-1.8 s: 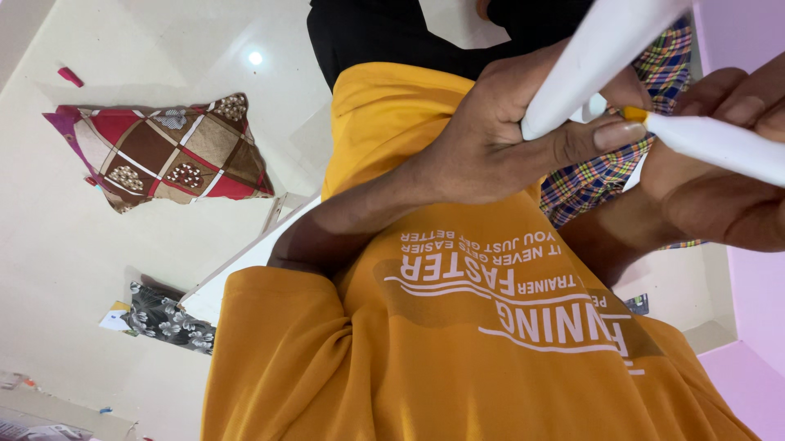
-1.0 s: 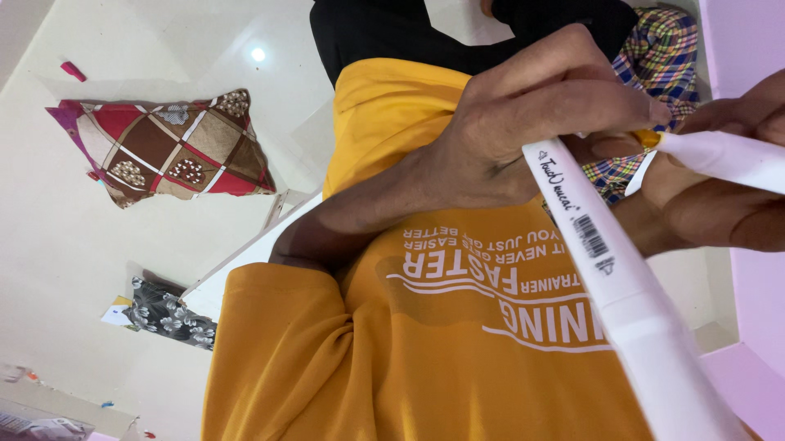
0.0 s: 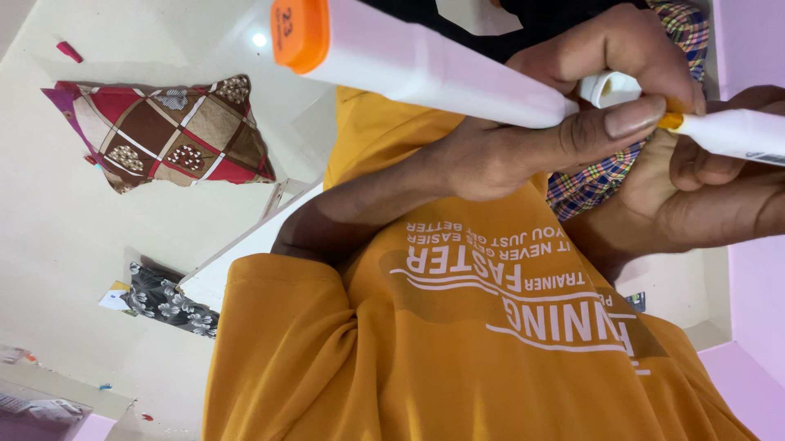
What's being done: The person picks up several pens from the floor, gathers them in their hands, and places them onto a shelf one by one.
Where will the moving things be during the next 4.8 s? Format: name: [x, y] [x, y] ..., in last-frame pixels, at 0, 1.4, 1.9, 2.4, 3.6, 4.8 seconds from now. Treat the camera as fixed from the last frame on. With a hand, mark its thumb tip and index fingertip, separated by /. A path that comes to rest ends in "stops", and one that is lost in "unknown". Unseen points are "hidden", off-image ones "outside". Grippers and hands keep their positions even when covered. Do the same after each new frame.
white marker with orange ends: [435, 71] [458, 229] [422, 208] [460, 237] [470, 167] [461, 57]
white marker with yellow tip: [742, 135] [727, 191] [735, 187] [741, 185] [763, 149] [717, 183]
white cap of the yellow marker: [610, 89] [602, 98] [602, 100] [613, 99] [633, 87] [612, 89]
left hand: [637, 124]/[662, 114] [637, 146]/[653, 99] [665, 125]/[685, 101] [681, 111]/[685, 89] [658, 99]/[663, 62] [621, 137]/[653, 59]
right hand: outside/[754, 143] [783, 272]/[701, 217] [781, 286]/[704, 218] outside/[720, 210] outside/[724, 198] [742, 248]/[737, 177]

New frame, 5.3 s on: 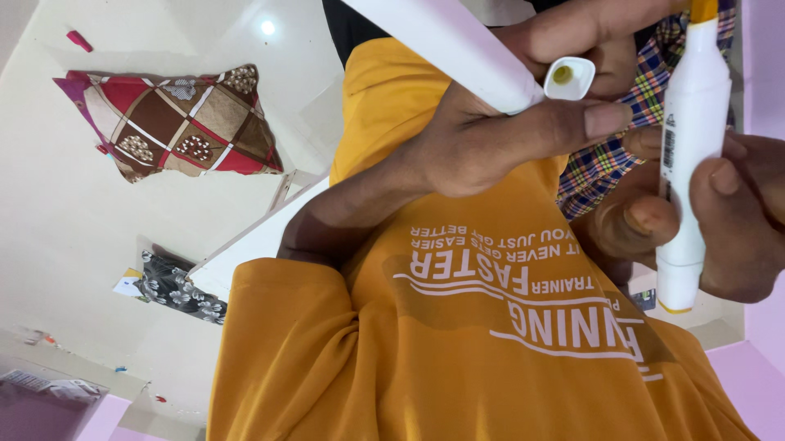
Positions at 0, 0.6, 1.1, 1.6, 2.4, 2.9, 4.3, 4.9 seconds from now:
white marker with orange ends: [442, 37] [456, 27] [466, 31] [496, 39] [490, 33] [489, 36] [501, 33] [516, 33]
white marker with yellow tip: [689, 159] [666, 163] [663, 176] [648, 182] [673, 171] [673, 170] [699, 132] [674, 201]
white cap of the yellow marker: [569, 78] [560, 70] [558, 69] [564, 86] [541, 87] [538, 87] [544, 82] hidden
left hand: [601, 122]/[653, 13] [594, 117]/[645, 10] [589, 113]/[640, 14] [570, 137]/[632, 24] [539, 148]/[618, 23] [538, 146]/[627, 26] [544, 145]/[640, 26] outside/[516, 67]
right hand: [698, 189]/[677, 153] [695, 214]/[727, 179] [665, 196]/[663, 156] [668, 197]/[677, 165] [642, 222]/[661, 209] [670, 212]/[688, 199] [692, 162]/[710, 138] [761, 217]/[734, 159]

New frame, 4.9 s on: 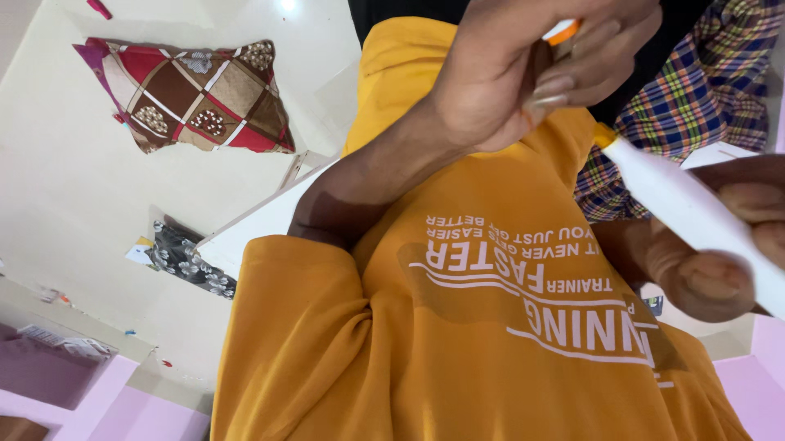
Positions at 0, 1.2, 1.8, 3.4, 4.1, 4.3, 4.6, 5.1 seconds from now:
white marker with orange ends: [559, 31] [543, 20] [768, 72] outside outside outside outside outside
white marker with yellow tip: [699, 220] [736, 199] outside hidden hidden hidden hidden hidden
white cap of the yellow marker: hidden [631, 32] outside hidden hidden hidden hidden hidden
left hand: outside/[554, 66] [645, 59]/[713, 13] [655, 97]/[763, 25] outside outside outside [569, 23]/[581, 16] [620, 38]/[644, 9]
right hand: outside/[768, 183] outside/[768, 189] [694, 95]/[764, 60] outside outside outside outside outside

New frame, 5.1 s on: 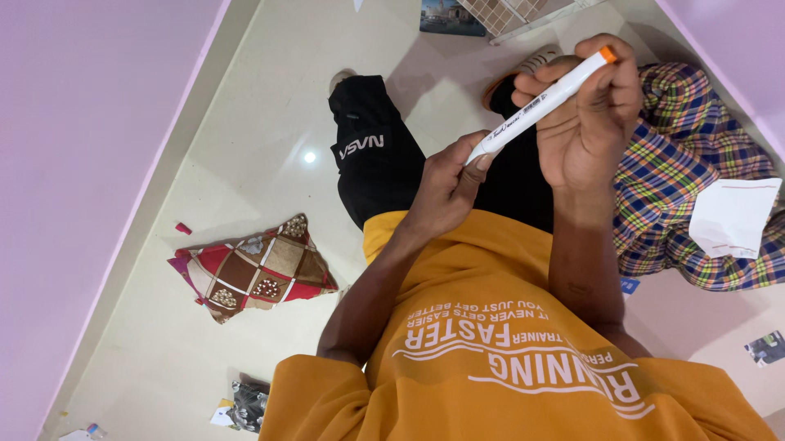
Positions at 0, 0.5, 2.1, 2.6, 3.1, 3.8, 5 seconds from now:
white marker with orange ends: [537, 108] [529, 91] hidden hidden hidden hidden hidden
calligraphy pen: hidden hidden hidden hidden hidden outside [619, 24]
left hand: [490, 155]/[497, 136] [494, 142]/[497, 118] unknown
right hand: [612, 67]/[586, 51] [560, 72]/[545, 46] [525, 76]/[533, 67] [532, 76]/[540, 64] [539, 65]/[544, 49] outside [724, 0]/[652, 1]

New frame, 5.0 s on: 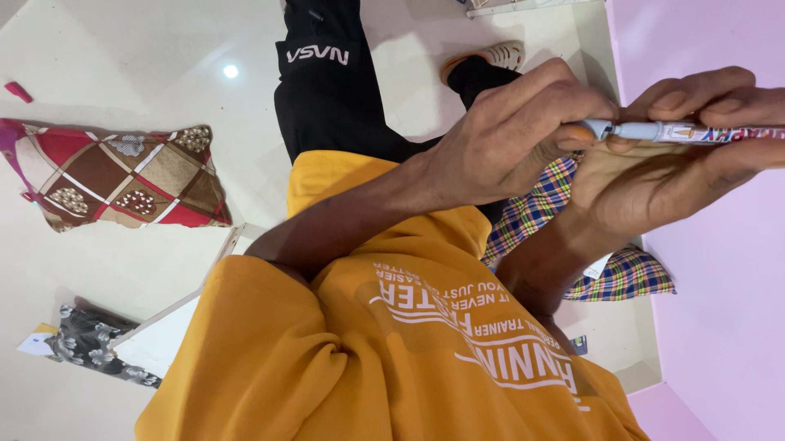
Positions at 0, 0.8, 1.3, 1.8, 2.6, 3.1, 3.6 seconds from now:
calligraphy pen: [699, 132] [714, 108] [699, 91] [688, 116] [687, 143] [632, 154] [661, 160]
left hand: [588, 146]/[604, 108] [588, 122]/[595, 96] [594, 126]/[617, 76] [610, 153]/[645, 96] [610, 167]/[620, 134] [561, 164]/[559, 143] [571, 170]/[569, 149]
right hand: [774, 157]/[710, 120] [670, 124]/[619, 99] outside/[770, 42] outside/[741, 98] outside/[749, 122] outside [761, 189]/[774, 138]

